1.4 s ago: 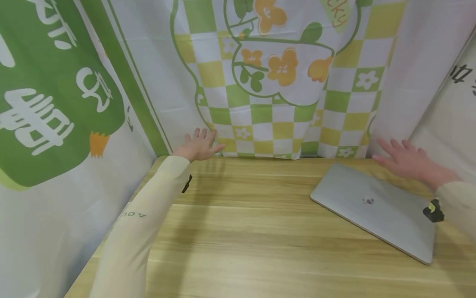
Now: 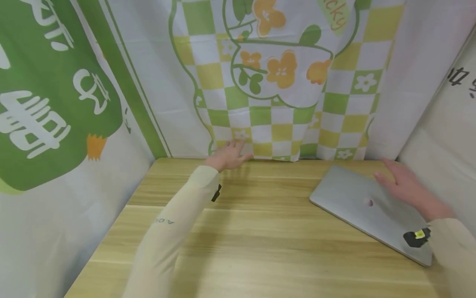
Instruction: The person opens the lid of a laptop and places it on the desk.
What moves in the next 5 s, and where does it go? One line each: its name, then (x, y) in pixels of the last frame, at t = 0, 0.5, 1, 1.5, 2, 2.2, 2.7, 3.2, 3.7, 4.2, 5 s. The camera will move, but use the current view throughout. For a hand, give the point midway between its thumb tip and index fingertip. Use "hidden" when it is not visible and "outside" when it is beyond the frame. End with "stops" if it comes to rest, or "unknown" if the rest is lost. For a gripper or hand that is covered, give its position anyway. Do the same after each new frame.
left hand: (242, 146) (249, 149) (257, 153) (267, 158) (278, 163) (284, 165) (297, 169) (305, 173) (311, 176) (314, 179) (313, 188)
right hand: (370, 165) (371, 168) (378, 175) (392, 185) (402, 189) (406, 191) (408, 195) (413, 200) (416, 201) (418, 204) (417, 211)

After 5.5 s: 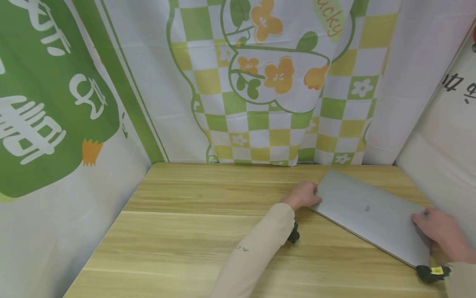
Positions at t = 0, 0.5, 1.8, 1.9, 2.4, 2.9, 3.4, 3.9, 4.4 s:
silver laptop: (368, 214) (366, 213) (359, 213) (359, 214) (355, 213) (352, 213) (349, 212) (345, 212) (340, 212)
left hand: (310, 193) (308, 194) (303, 193) (302, 193) (299, 193) (296, 193) (294, 194) (291, 195) (286, 195)
right hand: (413, 214) (410, 212) (400, 209) (400, 209) (394, 207) (391, 208) (388, 206) (382, 207) (377, 206)

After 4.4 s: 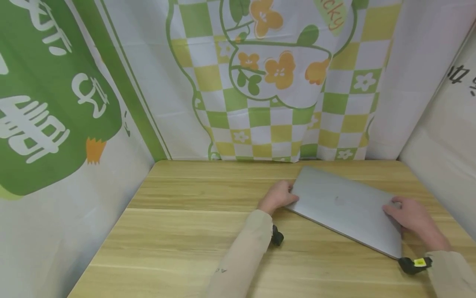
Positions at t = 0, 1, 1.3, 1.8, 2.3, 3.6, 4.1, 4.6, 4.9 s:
silver laptop: (342, 208) (334, 208) (332, 208) (329, 207) (326, 208) (320, 209) (316, 210) (312, 210) (309, 210)
left hand: (288, 192) (282, 193) (280, 193) (277, 194) (274, 196) (268, 198) (265, 200) (261, 202) (259, 204)
right hand: (380, 202) (370, 202) (368, 201) (364, 202) (359, 202) (350, 203) (346, 204) (341, 203) (337, 203)

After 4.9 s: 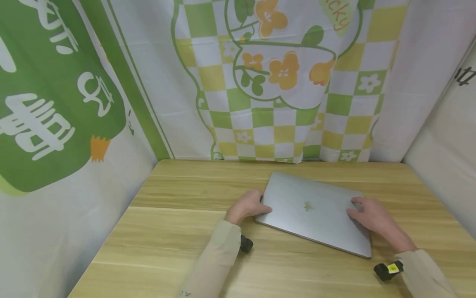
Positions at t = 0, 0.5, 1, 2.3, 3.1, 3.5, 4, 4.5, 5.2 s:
silver laptop: (312, 212) (308, 213) (304, 212) (297, 213) (292, 216) (289, 217) stops
left hand: (261, 204) (257, 207) (253, 209) (247, 210) (242, 215) (239, 216) (235, 217) stops
right hand: (340, 205) (336, 203) (331, 202) (322, 199) (316, 202) (314, 203) (313, 204) (312, 210) (299, 222)

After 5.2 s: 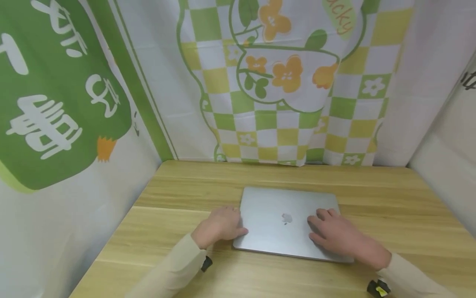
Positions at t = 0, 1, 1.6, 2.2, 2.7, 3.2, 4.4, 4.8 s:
right hand: (301, 225) (272, 248) (271, 249) (273, 245) (274, 245) (274, 247) (282, 244) (282, 238)

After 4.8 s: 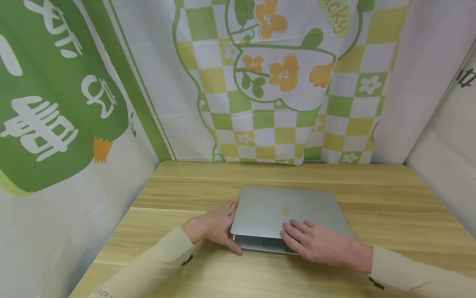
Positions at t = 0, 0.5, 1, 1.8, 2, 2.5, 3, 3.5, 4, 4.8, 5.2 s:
silver laptop: (289, 219) (288, 219) (289, 220) (290, 220) (289, 220) (289, 219) (290, 217) (290, 215) (291, 212) stops
right hand: (280, 237) (284, 224) (282, 214) (288, 204) (288, 202) (288, 198) (285, 188) (283, 179) (283, 168) (283, 160) (282, 157)

